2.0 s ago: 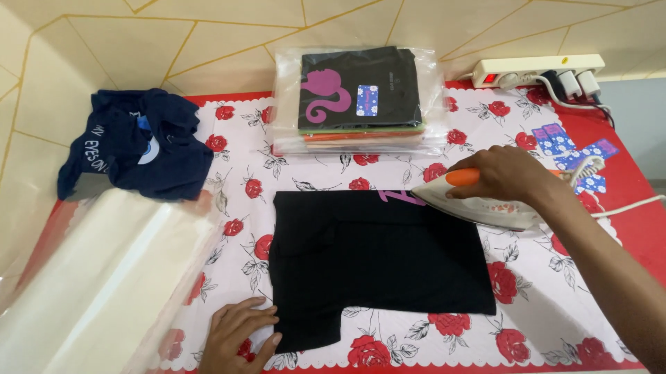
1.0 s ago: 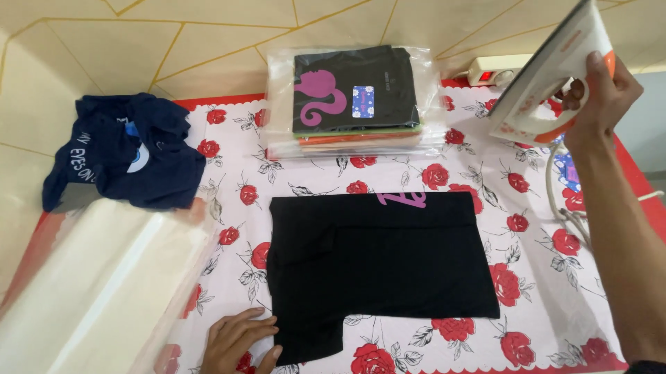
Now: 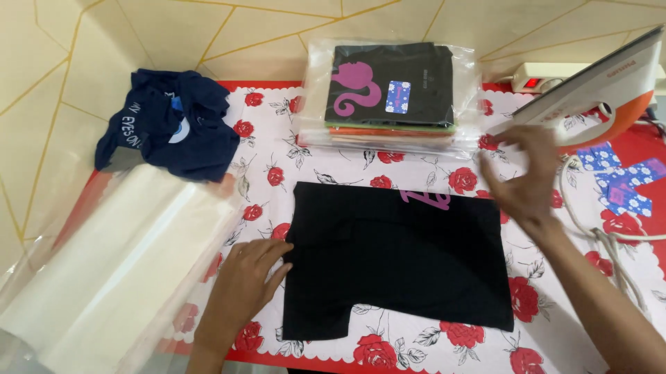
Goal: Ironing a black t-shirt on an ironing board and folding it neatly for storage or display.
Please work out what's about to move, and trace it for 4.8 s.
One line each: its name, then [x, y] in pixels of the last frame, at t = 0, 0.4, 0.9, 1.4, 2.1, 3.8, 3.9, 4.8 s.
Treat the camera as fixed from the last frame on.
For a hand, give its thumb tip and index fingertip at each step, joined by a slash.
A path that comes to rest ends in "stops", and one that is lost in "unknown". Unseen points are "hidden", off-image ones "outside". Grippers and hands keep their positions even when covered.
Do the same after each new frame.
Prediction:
left hand: [289, 266]/[292, 246] [303, 237]/[305, 228] [302, 195]/[301, 182] [304, 186]/[297, 174] [325, 204]/[319, 195] [336, 219]/[343, 178] [333, 212]/[338, 173] [289, 173]/[294, 161]
right hand: [481, 150]/[495, 144] [339, 256]/[332, 220] [342, 203]/[334, 184] [346, 197]/[342, 188] [350, 210]/[346, 198] unknown

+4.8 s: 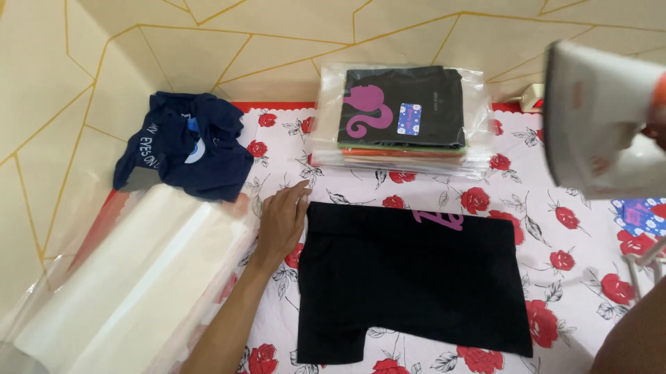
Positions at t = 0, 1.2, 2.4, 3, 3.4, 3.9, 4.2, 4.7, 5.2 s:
white and orange clothes iron: hidden [369, 220] [366, 217] [367, 218] [385, 221] [418, 231] [433, 231] [466, 232] [521, 241]
left hand: [305, 196]/[309, 183] [302, 195]/[306, 184] [297, 193]/[305, 184] [300, 193]/[306, 185] [314, 203]/[311, 187] stops

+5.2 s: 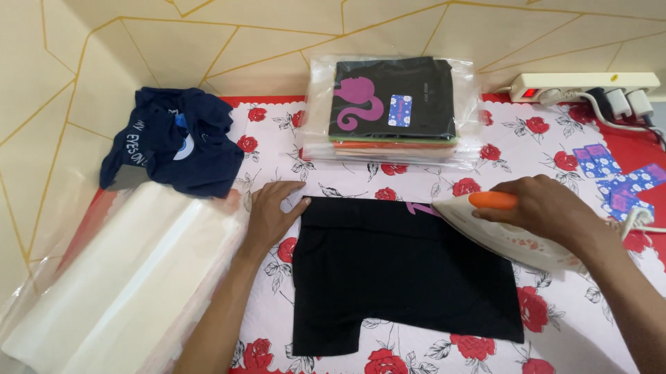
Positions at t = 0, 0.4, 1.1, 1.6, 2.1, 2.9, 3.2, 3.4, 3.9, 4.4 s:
white and orange clothes iron: [510, 229] [558, 243] [601, 141] [569, 117] [579, 128] stops
black t-shirt with pink lettering: [401, 265] [401, 265] [401, 265] [401, 265] [401, 265] [402, 265] [401, 260] [403, 258] [403, 247] [404, 241]
left hand: [308, 201]/[305, 185] [308, 200]/[306, 186] [309, 200]/[309, 193] [311, 200]/[310, 192] [309, 201]/[308, 190] outside/[349, 329] [338, 344]/[335, 332] [343, 351]/[337, 322] [336, 275]/[333, 275] [351, 234]/[346, 227]
right hand: [477, 216]/[496, 213] [524, 218]/[547, 218] [633, 119]/[627, 126] [616, 110]/[602, 110] [563, 202]/[590, 185] [503, 337]/[495, 330] [510, 318]/[503, 309] [508, 306]/[493, 297] [500, 279]/[494, 269] [489, 252]/[490, 244]

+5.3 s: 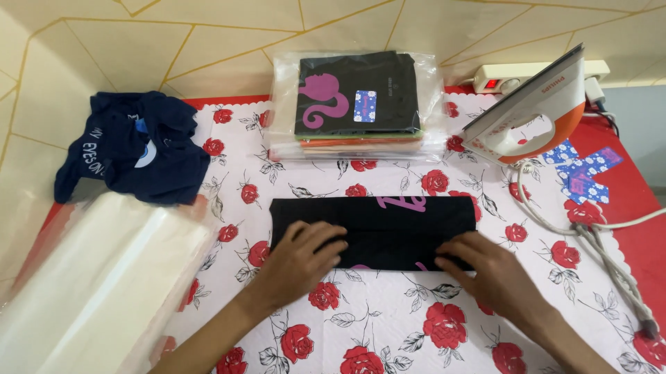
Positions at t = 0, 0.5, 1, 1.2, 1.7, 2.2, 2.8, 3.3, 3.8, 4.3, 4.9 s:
white and orange clothes iron: [533, 114] [533, 114] [533, 114] [533, 114] [533, 114] [533, 114] [533, 114] [533, 114] [533, 114] [536, 112] [567, 102]
black t-shirt with pink lettering: [375, 234] [374, 235] [374, 234] [374, 234] [374, 234] [374, 234] [374, 234] [376, 232] [370, 214] stops
left hand: [337, 259]/[345, 243] [326, 302]/[339, 263] [327, 292]/[332, 245] [318, 244]/[319, 211] [316, 206]/[311, 203] [314, 200]/[313, 195] [371, 289]/[383, 244] [298, 210]/[289, 187] [284, 193]/[285, 184] [292, 223]/[288, 193] [287, 228]/[284, 193]
right hand: [440, 261]/[439, 248] [442, 267]/[444, 261] [419, 287]/[408, 243] [412, 293]/[397, 249] [406, 302]/[387, 262] [404, 301]/[387, 261] [413, 287]/[415, 239] [465, 223]/[481, 180] [453, 187]/[459, 145] [556, 110]/[575, 104] [588, 106]/[585, 113]

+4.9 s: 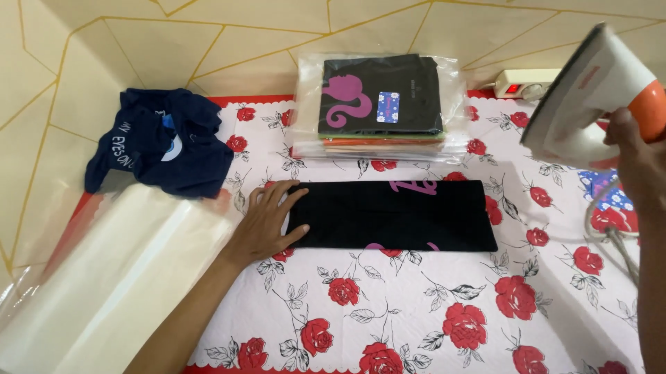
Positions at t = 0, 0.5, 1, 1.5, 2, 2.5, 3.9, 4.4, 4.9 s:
white and orange clothes iron: [595, 109] [445, 226] [434, 232] [413, 232] [398, 233] [382, 237] [361, 237] [445, 230] [482, 241]
left hand: [309, 225]/[307, 191] [306, 224]/[306, 193] [299, 219]/[305, 195] [297, 218]/[305, 195] [305, 234]/[309, 192] [292, 237]/[309, 192] [282, 241]/[306, 190] stops
right hand: [616, 114]/[613, 121] [423, 224]/[437, 210] [412, 233]/[416, 213] [387, 235]/[393, 214] [372, 238]/[375, 216] [355, 242]/[360, 219] [330, 244]/[338, 219] [418, 228]/[433, 209] [456, 240]/[466, 220]

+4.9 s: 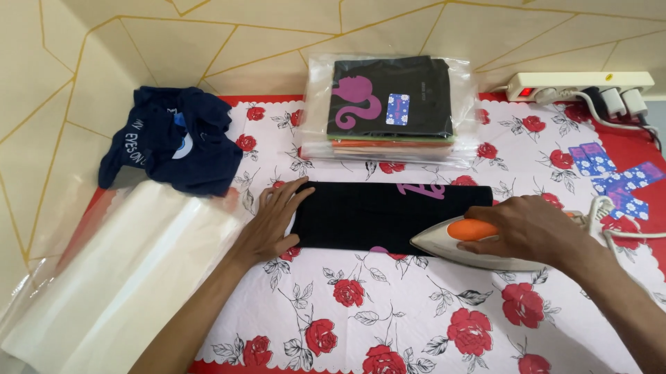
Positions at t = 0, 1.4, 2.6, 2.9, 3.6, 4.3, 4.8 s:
white and orange clothes iron: [491, 244] [514, 244] [470, 230] [435, 230] [416, 237] [423, 235] [423, 235]
left hand: [295, 237]/[313, 190] [295, 238]/[314, 191] [295, 238]/[313, 189] [293, 238]/[314, 189] [309, 232]/[316, 190] [312, 224]/[317, 194] [354, 192]/[356, 184]
right hand: [464, 242]/[476, 223] [484, 240]/[503, 225] [441, 236]/[456, 216] [403, 232]/[415, 207] [386, 244]/[395, 219] [394, 245]/[402, 218] [397, 244]/[401, 217]

